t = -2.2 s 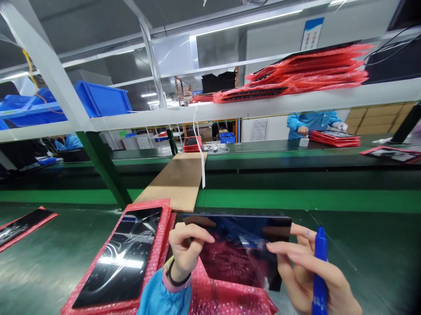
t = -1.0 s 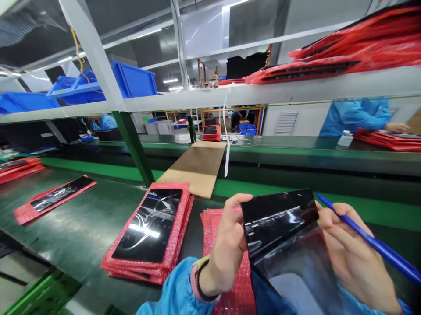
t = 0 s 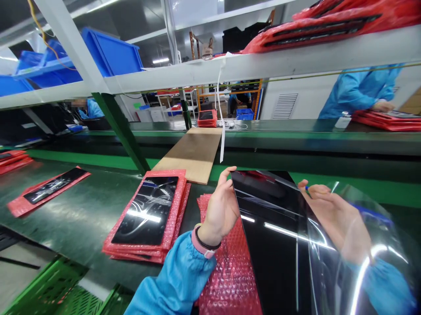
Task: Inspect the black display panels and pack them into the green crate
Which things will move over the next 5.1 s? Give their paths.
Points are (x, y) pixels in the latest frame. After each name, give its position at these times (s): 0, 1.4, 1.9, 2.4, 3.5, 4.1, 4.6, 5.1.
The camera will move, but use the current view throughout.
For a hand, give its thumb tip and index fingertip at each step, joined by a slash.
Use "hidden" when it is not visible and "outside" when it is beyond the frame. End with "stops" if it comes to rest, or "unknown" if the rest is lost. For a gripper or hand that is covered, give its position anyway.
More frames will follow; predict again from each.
blue pen: (359, 208) (287, 223) (252, 243) (282, 255) (281, 261) (282, 256) (286, 248) (314, 239)
black display panel: (280, 245) (275, 251) (275, 251) (243, 244) (146, 208) stops
red bubble wrap sleeve: (227, 267) (227, 267) (227, 267) (236, 240) (147, 210) stops
left hand: (233, 178)/(236, 166) (209, 222)/(200, 211) unknown
right hand: (316, 191)/(327, 192) (272, 214)/(271, 203) (240, 258)/(234, 238) (265, 242)/(263, 229) (249, 248)/(260, 259) (251, 244)/(265, 258) (260, 235)/(265, 249) (291, 220)/(283, 219)

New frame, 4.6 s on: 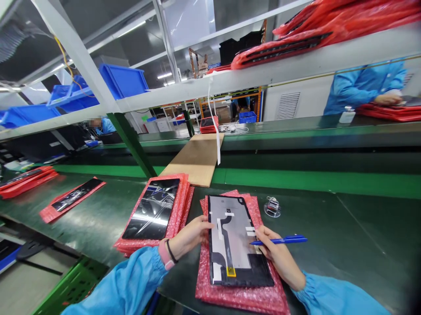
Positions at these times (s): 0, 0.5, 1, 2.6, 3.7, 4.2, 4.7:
blue pen: (280, 241) (305, 230) (314, 229) (350, 226) (315, 236) (287, 214) (309, 233)
black display panel: (236, 241) (232, 234) (238, 209) (278, 188) (235, 177) (224, 172) (228, 174)
left hand: (218, 227)/(215, 221) (219, 217)/(216, 204) (218, 197)/(214, 182) unknown
right hand: (255, 229)/(262, 244) (283, 214)/(277, 214) (268, 211)/(266, 209) (323, 216)/(303, 175) (273, 218)/(291, 178) (256, 209)/(286, 173) (268, 217)/(278, 181)

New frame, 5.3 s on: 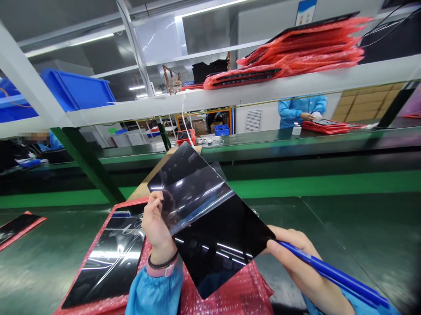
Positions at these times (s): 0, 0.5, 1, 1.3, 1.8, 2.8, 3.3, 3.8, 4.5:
blue pen: (329, 272) (310, 245) (275, 242) (278, 258) (294, 246) (321, 227) (313, 214) (324, 217) (332, 229)
black display panel: (207, 219) (219, 227) (226, 235) (223, 226) (238, 235) (260, 246) (253, 245) (259, 252) (255, 258)
left hand: (159, 199)/(161, 202) (167, 207)/(177, 208) (180, 218)/(190, 220) (186, 220)/(195, 225) (204, 231)/(213, 241) (242, 275)/(212, 222) (232, 251)/(217, 196) (211, 213)/(212, 188) (227, 252)/(206, 193)
right hand: (266, 239)/(255, 239) (263, 225)/(255, 219) (245, 248)/(267, 192) (249, 252)/(265, 214) unknown

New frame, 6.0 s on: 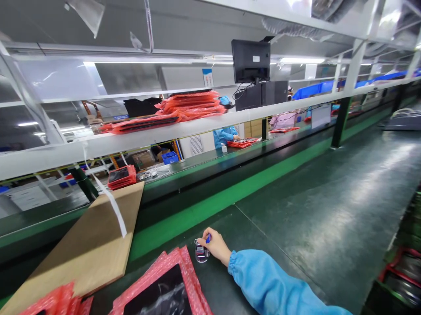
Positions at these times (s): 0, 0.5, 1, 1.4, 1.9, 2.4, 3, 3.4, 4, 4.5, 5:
blue pen: (208, 238) (190, 288) (201, 289) (200, 284) (209, 310) outside (210, 299) (210, 292) (222, 273) (214, 261) (214, 235)
black display panel: (160, 296) (160, 296) outside outside outside outside stops
black display panel: hidden hidden outside outside outside outside outside outside outside (174, 293) (171, 259)
red bubble wrap sleeve: (160, 290) (160, 290) outside outside outside outside stops
right hand: (198, 236)/(199, 234) (183, 302)/(173, 281) (187, 291)/(180, 276) (184, 282)/(182, 269) (187, 298)/(179, 314) outside (185, 311)/outside (186, 304)/outside (201, 269)/(208, 285) (182, 266)/(179, 266) (174, 242)/(182, 251)

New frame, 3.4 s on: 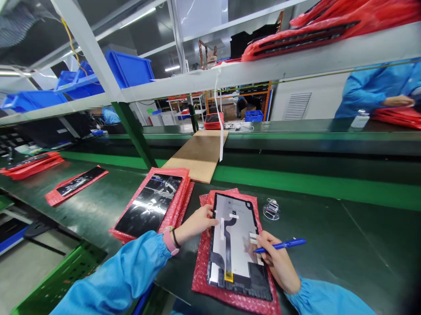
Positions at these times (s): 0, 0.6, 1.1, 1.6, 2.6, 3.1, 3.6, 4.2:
blue pen: (280, 246) (308, 247) (319, 235) (352, 216) (335, 212) (412, 260) (371, 237) (291, 206)
black display panel: (237, 245) (235, 237) (235, 218) (241, 198) (265, 205) (327, 216) (260, 188) (233, 166)
left hand: (220, 223)/(217, 212) (230, 224)/(227, 210) (221, 196)/(220, 184) (224, 176)/(221, 163) (272, 249)/(283, 228) (233, 181)/(234, 188) (189, 171)/(191, 168) (184, 182)/(188, 182)
right hand: (256, 234)/(263, 250) (283, 227)/(282, 241) (276, 212)/(268, 209) (282, 190)/(284, 202) (302, 190)/(283, 181) (348, 233)/(326, 207) (325, 188)/(304, 170) (262, 193)/(294, 162)

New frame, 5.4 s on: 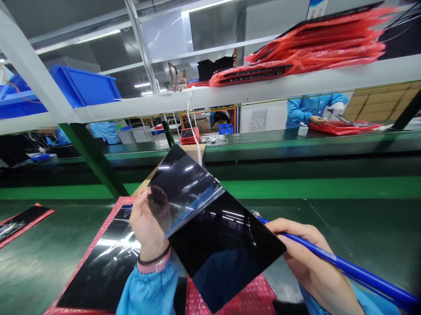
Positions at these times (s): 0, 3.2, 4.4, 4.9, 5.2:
blue pen: (342, 265) (305, 214) (293, 207) (297, 210) (299, 212)
black display panel: (210, 226) (251, 243) (246, 245) (230, 248) (242, 247)
left hand: (147, 192)/(151, 194) (237, 260)/(227, 224) (191, 215)/(205, 188) (188, 210)/(200, 188) (189, 205)/(198, 185)
right hand: (281, 233)/(271, 227) (271, 203)/(288, 190) (260, 195)/(268, 186) unknown

